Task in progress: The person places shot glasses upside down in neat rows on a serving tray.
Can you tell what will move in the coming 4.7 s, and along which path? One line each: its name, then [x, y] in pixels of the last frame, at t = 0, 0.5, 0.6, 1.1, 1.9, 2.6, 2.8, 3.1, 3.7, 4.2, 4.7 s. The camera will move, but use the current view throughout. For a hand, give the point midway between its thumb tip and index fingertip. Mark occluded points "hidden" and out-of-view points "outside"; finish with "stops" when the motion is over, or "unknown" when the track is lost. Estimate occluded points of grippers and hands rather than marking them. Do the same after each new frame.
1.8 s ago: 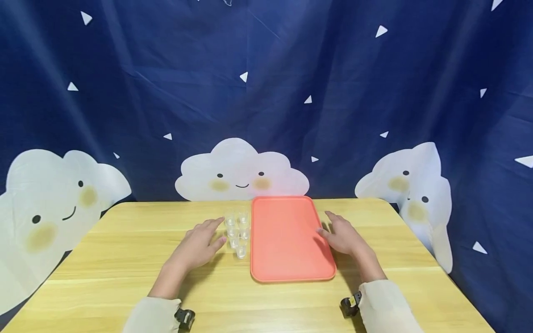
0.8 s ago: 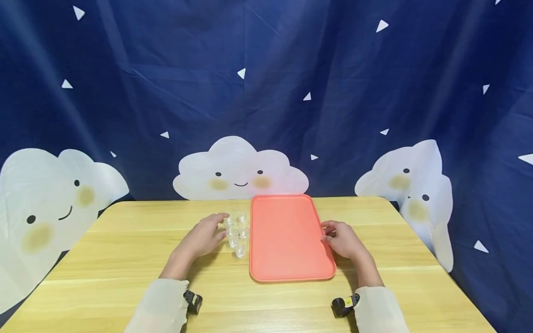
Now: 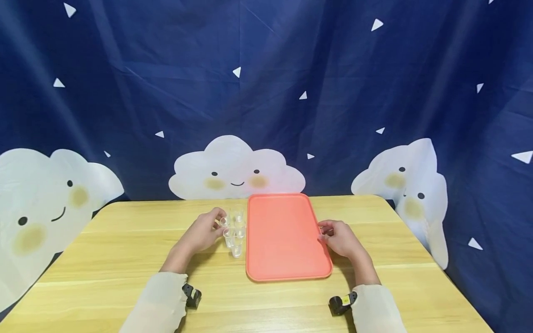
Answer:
clear shot glass: [226, 228] [222, 221] [220, 218] [222, 200] [254, 186] [283, 191] [286, 195] [285, 197] [288, 204] [296, 206] [300, 212]
left hand: [224, 224] [220, 219] [218, 217] [223, 199] [254, 184] [285, 189] [290, 193] [288, 196] [288, 204] [296, 209] [302, 213]

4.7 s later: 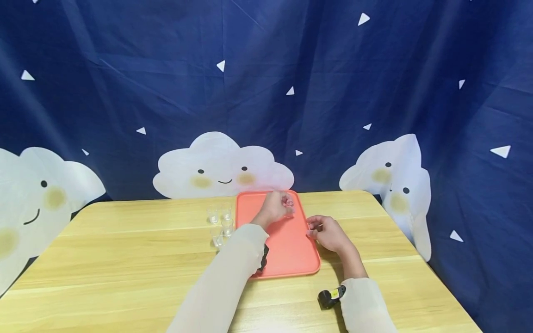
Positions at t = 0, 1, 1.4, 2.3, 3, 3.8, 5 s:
clear shot glass: [212, 216] [212, 216] [212, 216] [212, 216] [212, 216] [210, 214] [207, 198]
left hand: [291, 210] [286, 198] [278, 194] [221, 196] [210, 210] [211, 217] [208, 200]

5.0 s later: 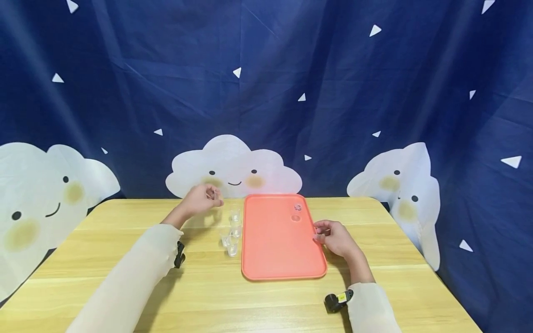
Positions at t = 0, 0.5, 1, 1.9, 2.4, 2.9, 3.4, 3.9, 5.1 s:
clear shot glass: [217, 199] [228, 189] [247, 188] [273, 193] [282, 202] [285, 208] [285, 211] stops
left hand: [219, 200] [228, 192] [247, 190] [273, 196] [282, 203] [284, 208] [284, 210] [284, 211] [262, 198]

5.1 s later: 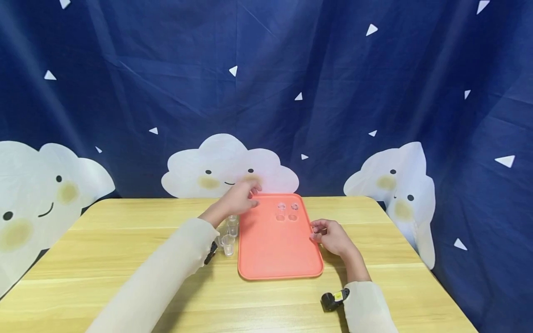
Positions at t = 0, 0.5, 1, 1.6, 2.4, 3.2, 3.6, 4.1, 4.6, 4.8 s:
clear shot glass: [232, 218] [232, 218] [232, 218] [232, 218] [230, 214] [220, 201] [216, 193] [222, 187] [233, 186] [239, 186]
left hand: [258, 197] [237, 199] [230, 204] [228, 211] [229, 215] [219, 201] [216, 194] [223, 187] [234, 186] [238, 186]

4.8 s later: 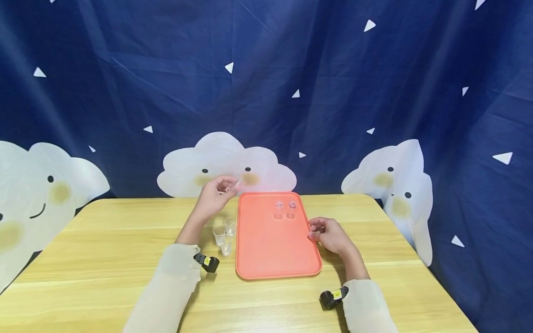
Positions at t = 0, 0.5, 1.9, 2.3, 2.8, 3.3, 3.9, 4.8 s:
clear shot glass: [236, 185] [245, 188] [265, 194] [265, 201] [264, 208] stops
left hand: [236, 185] [246, 189] [266, 197] [264, 205] [262, 211] [263, 212] [264, 194] [226, 213]

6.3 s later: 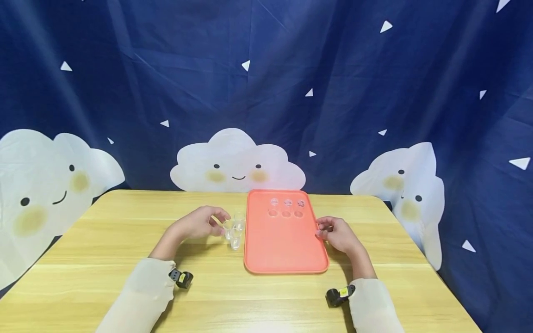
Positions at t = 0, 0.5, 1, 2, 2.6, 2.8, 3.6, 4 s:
clear shot glass: [229, 230] [229, 230] [229, 229] [223, 225] [224, 211] [226, 205] [236, 190] [252, 186]
left hand: [224, 228] [226, 232] [227, 234] [222, 225] [224, 210] [225, 205] [237, 192] [251, 192]

